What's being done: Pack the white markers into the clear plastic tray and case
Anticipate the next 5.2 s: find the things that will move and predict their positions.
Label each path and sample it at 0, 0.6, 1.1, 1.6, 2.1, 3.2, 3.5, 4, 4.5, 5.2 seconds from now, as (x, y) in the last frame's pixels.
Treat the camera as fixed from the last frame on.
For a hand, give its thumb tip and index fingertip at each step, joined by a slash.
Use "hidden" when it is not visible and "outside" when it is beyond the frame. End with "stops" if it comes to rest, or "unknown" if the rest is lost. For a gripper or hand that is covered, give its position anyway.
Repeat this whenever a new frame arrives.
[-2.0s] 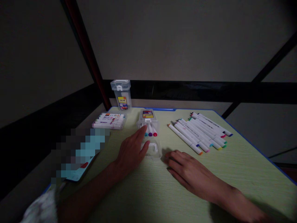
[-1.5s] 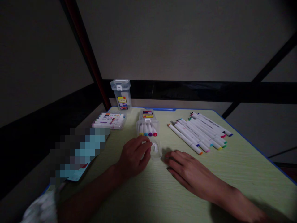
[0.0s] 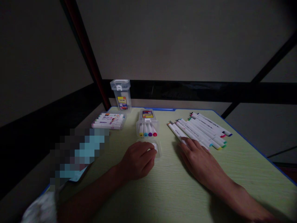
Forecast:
white marker with orange ends: (181, 138) (179, 138) (174, 141) (174, 145) (171, 144) (177, 141) (173, 145) (167, 153) (166, 157) (166, 160)
left hand: (153, 155)/(157, 155) (154, 155)/(157, 156) (154, 155)/(156, 157) (157, 158)/(157, 161) (156, 157)/(157, 159) (156, 156)/(157, 158) (154, 154)/(160, 151) (156, 151)/(160, 143) (161, 159)/(159, 151) (163, 163)/(156, 158)
right hand: (186, 152)/(180, 148) (184, 152)/(177, 149) (185, 156)/(173, 151) (186, 160)/(173, 152) (186, 160)/(171, 143) (191, 162)/(177, 139) (187, 161)/(173, 142) (173, 160)/(167, 154) (171, 162)/(167, 159) (170, 164)/(170, 164)

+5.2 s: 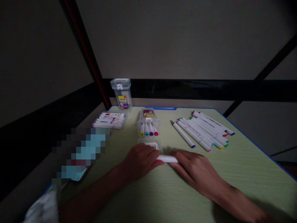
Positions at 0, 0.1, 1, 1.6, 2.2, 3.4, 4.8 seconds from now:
right hand: (171, 163)/(172, 163) (171, 163)/(172, 163) (170, 167)/(173, 169) stops

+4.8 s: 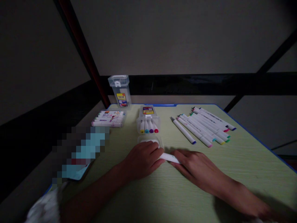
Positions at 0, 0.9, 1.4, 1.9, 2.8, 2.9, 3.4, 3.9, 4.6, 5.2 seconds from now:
white marker with orange ends: (169, 158) (169, 158) (169, 157) (169, 158) (168, 153) (169, 154) (169, 158) (170, 162) (170, 160) (173, 150)
left hand: (165, 159)/(161, 155) (165, 159)/(162, 155) (166, 158)/(161, 153) (165, 159)/(161, 154) (162, 153)/(162, 150) (162, 154)/(163, 151) (164, 157)/(162, 160) (160, 161)/(161, 159) (157, 159)/(159, 153) (157, 154)/(163, 147)
right hand: (172, 163)/(176, 164) (172, 163)/(177, 165) (171, 163)/(177, 164) (172, 163)/(177, 164) (175, 157)/(180, 161) (177, 159)/(180, 162) (180, 164)/(178, 163) (178, 167)/(176, 164) (179, 166)/(174, 161) (182, 154)/(181, 150)

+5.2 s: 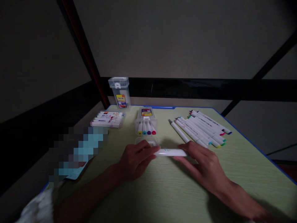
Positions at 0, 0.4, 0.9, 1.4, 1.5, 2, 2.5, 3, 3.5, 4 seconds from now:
white marker with orange ends: (169, 152) (170, 154) (162, 161) (156, 164) (154, 164) (152, 157) (151, 153) (151, 146) (151, 142) (151, 141)
left hand: (153, 155)/(160, 149) (151, 154)/(154, 148) (158, 167)/(155, 163) (158, 171)/(154, 170) (156, 176)/(151, 176) (154, 170)/(155, 169) (154, 179)/(156, 166) (154, 168)/(157, 160) (151, 157)/(156, 154) (152, 156)/(155, 151)
right hand: (177, 157)/(177, 152) (185, 158)/(185, 152) (176, 158)/(172, 153) (175, 156)/(169, 148) (174, 158)/(168, 150) (173, 162)/(165, 155) (171, 164)/(164, 158) (170, 165)/(163, 158) stops

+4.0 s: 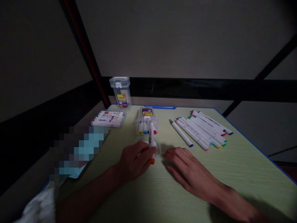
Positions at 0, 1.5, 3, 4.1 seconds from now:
white marker with orange ends: (152, 141) (153, 136) (152, 135) (152, 134)
left hand: (153, 156)/(155, 150) (151, 153)/(158, 149) (153, 150)/(158, 147) (152, 149)/(158, 146)
right hand: (169, 166)/(162, 159) (167, 169)/(160, 165) (167, 172)/(161, 165) (167, 172)/(162, 166)

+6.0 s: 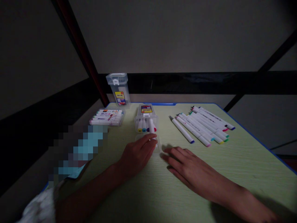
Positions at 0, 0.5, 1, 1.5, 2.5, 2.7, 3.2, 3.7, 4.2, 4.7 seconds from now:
left hand: (153, 146)/(158, 143) (153, 147)/(158, 146) (151, 147)/(158, 145) (152, 147)/(158, 146) (155, 150)/(158, 150) (156, 150)/(158, 151) stops

